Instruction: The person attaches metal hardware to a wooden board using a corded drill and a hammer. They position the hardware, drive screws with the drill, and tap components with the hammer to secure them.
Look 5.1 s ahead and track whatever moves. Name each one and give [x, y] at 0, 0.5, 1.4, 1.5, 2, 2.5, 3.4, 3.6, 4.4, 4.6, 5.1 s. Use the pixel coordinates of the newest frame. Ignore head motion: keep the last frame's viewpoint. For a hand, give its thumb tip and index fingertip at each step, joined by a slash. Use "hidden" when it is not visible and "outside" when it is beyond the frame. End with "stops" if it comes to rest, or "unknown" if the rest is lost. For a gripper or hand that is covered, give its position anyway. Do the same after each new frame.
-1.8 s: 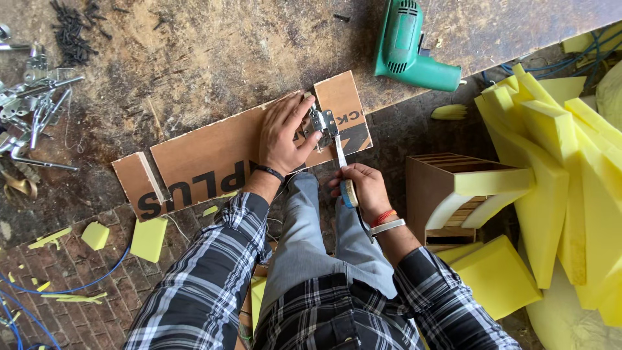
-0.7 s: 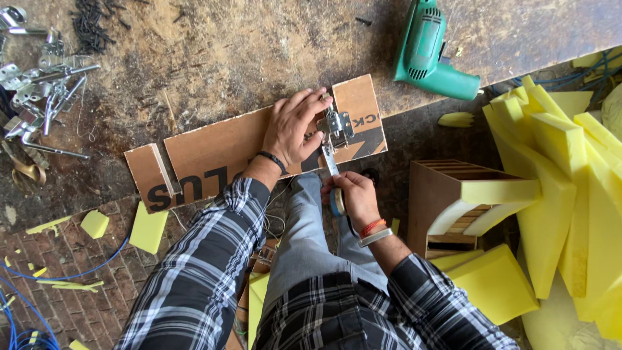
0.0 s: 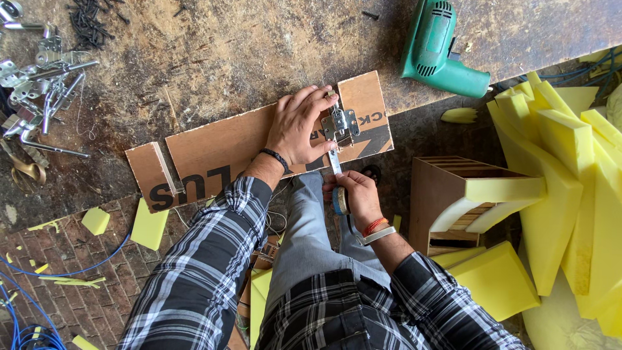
blue tape measure: [340, 200] [359, 198] [257, 22] stops
green corded drill: [433, 51] [433, 51] [443, 42] [449, 61] [451, 169] [447, 184] [424, 201] [416, 201] [398, 191] [397, 191] [389, 187]
small black screw: [370, 15] [370, 15] [370, 15] [370, 15] hidden hidden [339, 146] [349, 143] hidden hidden hidden
left hand: [333, 146]/[334, 95] [328, 125]/[320, 97] [356, 38]/[362, 7] [374, 40]/[383, 15] [361, 50]/[361, 39] [354, 52]/[353, 46] [328, 133]/[336, 134] [342, 136]/[355, 136] [348, 134]/[362, 132] [349, 132]/[364, 130] [346, 143]/[361, 144]
right hand: [340, 174]/[332, 180] [366, 162]/[351, 165] [429, 94]/[457, 77] [435, 111]/[463, 89] [434, 218]/[430, 198] [432, 229]/[428, 210] [453, 239]/[442, 224] [442, 235]/[444, 211] [416, 222]/[429, 209] [419, 224]/[427, 208] [411, 217]/[425, 201]

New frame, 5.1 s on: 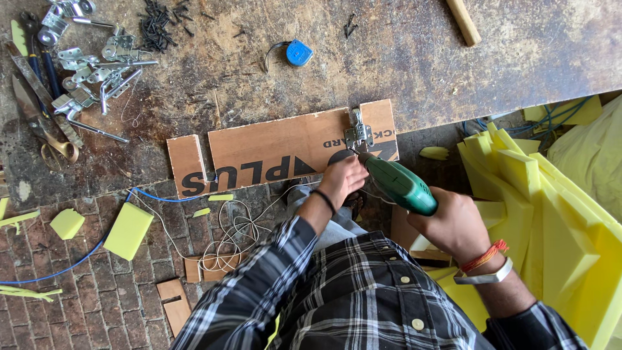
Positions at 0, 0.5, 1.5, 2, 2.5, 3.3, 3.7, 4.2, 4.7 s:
slotted plywood board with black lettering: [283, 149] [284, 149] [280, 150] [281, 151] [305, 132] stops
green corded drill: [400, 186] [383, 153] [374, 142] [375, 142] [440, 148] [409, 198] [398, 211] [395, 221] [390, 204]
small black screw: [350, 30] [350, 30] [350, 30] [350, 30] [350, 30] [364, 97] [372, 132] hidden hidden
left hand: [352, 160]/[364, 163] [312, 156]/[322, 156] [315, 155]/[317, 153] [312, 152]/[319, 151] [330, 99]/[337, 97] [362, 90]/[364, 94] [366, 123]/[368, 130] [372, 145]/[375, 153] [385, 159]/[380, 155]
right hand: [411, 215]/[421, 204] [412, 171]/[428, 168] [414, 150]/[419, 145] [406, 157]/[416, 155] [432, 191]/[430, 176] [389, 234]/[393, 216] [381, 245]/[389, 228] [387, 255]/[398, 242] [385, 234]/[399, 216]

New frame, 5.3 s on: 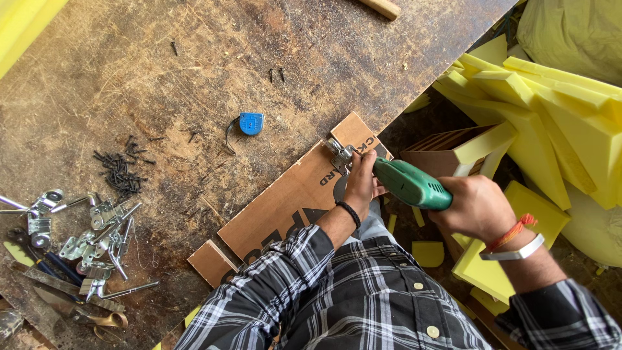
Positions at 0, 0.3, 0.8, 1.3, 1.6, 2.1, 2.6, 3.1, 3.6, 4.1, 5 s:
slotted plywood board with black lettering: [294, 200] [287, 200] [276, 207] [257, 198] [257, 198] [257, 198] [257, 198] [257, 198] [256, 209] [273, 230] [280, 246]
green corded drill: [410, 185] [392, 148] [380, 122] [306, 87] [287, 88] [287, 90] [285, 87] [300, 74] [319, 87] [353, 138] [353, 143]
left hand: [372, 154]/[371, 153] [330, 155]/[326, 144] [323, 172]/[319, 155] [289, 188]/[287, 185] [294, 212]/[292, 207] [298, 216]/[298, 212] [293, 224]/[293, 218] [288, 183]/[300, 184] [296, 169]/[293, 170] [315, 178]/[311, 177] [318, 176]/[315, 177]
right hand: [428, 207]/[434, 199] [422, 163]/[435, 163] [409, 127]/[426, 119] [330, 81]/[332, 67] [309, 77]/[309, 65] [308, 77]/[309, 67] [308, 75]/[309, 66] [324, 61]/[324, 52] [345, 77]/[339, 63] [386, 124]/[385, 107] [384, 121]/[380, 109]

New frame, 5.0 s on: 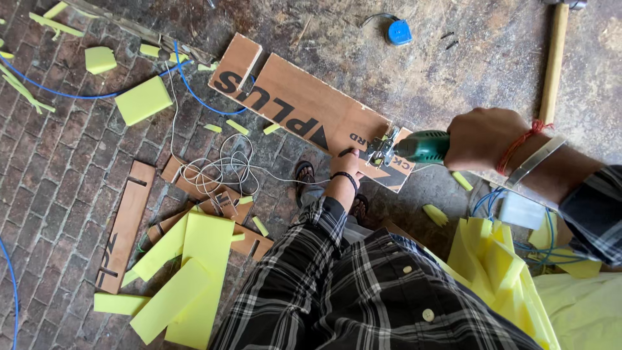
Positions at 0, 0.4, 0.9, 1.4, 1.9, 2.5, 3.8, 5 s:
slotted plywood board with black lettering: [313, 115] [320, 117] [346, 113] [385, 62] stops
metal hinge with rod: [380, 149] [380, 149] [401, 144] [397, 154] stops
green corded drill: [425, 147] [433, 145] [445, 158] [447, 171] [429, 197] [421, 220] [380, 219] [395, 190]
small black screw: [447, 35] [447, 35] [447, 35] [447, 35] [426, 78] [401, 128] [376, 169] hidden
left hand: [359, 147]/[354, 147] [359, 147]/[352, 150] [358, 146]/[363, 147] [344, 126]/[343, 131] [445, 69]/[445, 62] [391, 129]/[396, 131] [369, 173]/[371, 181] [357, 148]/[364, 139]
right hand: [460, 162]/[467, 157] [466, 167]/[472, 162] [459, 190]/[469, 192] [455, 194]/[462, 201] [425, 207]/[435, 221] [403, 243]/[409, 230] [379, 235]/[393, 236] [408, 209]/[418, 212]

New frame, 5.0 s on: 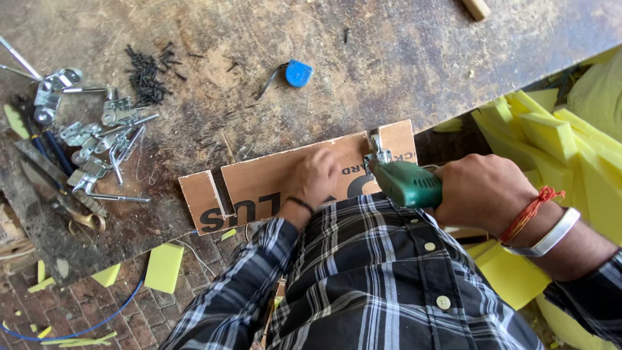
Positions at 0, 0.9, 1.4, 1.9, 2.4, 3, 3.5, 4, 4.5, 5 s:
slotted plywood board with black lettering: [292, 177] [300, 177] [299, 174] [298, 172] [286, 165] [276, 133] [266, 137] [242, 133] [247, 127] [253, 130]
metal hinge with rod: [377, 154] [377, 154] [377, 154] [377, 154] [372, 118] [358, 97] [351, 95] [323, 81] [328, 77] [328, 73]
green corded drill: [407, 185] [404, 165] [399, 170] [400, 160] [474, 52] [428, 56] [422, 58] stops
wooden-handled hammer: [475, 8] [475, 8] [475, 8] [475, 8] [475, 8] [475, 8] outside outside [432, 74] [392, 65]
left hand: [341, 168]/[338, 156] [335, 172]/[328, 151] [333, 166]/[326, 145] [332, 165]/[326, 143] [326, 154]/[324, 146] [303, 115]/[292, 102] [305, 116]/[286, 96] [282, 104]/[261, 90] [291, 98]/[270, 79] [291, 98]/[271, 80]
right hand: [440, 210]/[448, 200] [428, 132]/[431, 119] [423, 132]/[430, 114] [432, 122]/[436, 113] [474, 80]/[473, 67] [411, 103]/[441, 67] outside [431, 94]/[426, 95] [413, 111]/[411, 117] [396, 107]/[406, 125]

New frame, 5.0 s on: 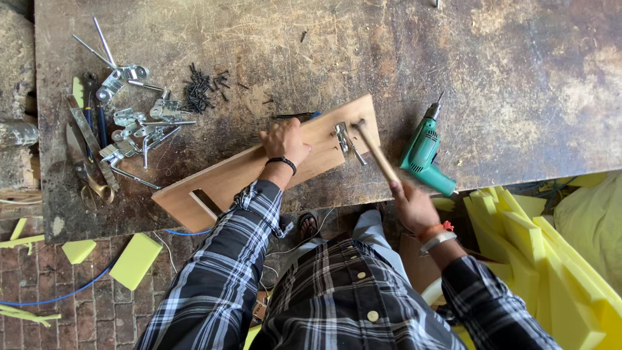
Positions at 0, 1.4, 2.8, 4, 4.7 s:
slotted plywood board with black lettering: [269, 164] [276, 160] [282, 163] [275, 165] [274, 175]
wooden-handled hammer: [379, 160] [406, 158] [362, 176] [406, 144] [466, 111]
left hand: [309, 147]/[296, 129] [309, 145]/[292, 123] [306, 142]/[293, 121] [300, 150]/[283, 129] [300, 163]/[304, 156]
right hand: [392, 181]/[398, 198] [403, 209]/[393, 196] [376, 193]/[375, 215] [411, 163]/[397, 175] [413, 163]/[428, 135]

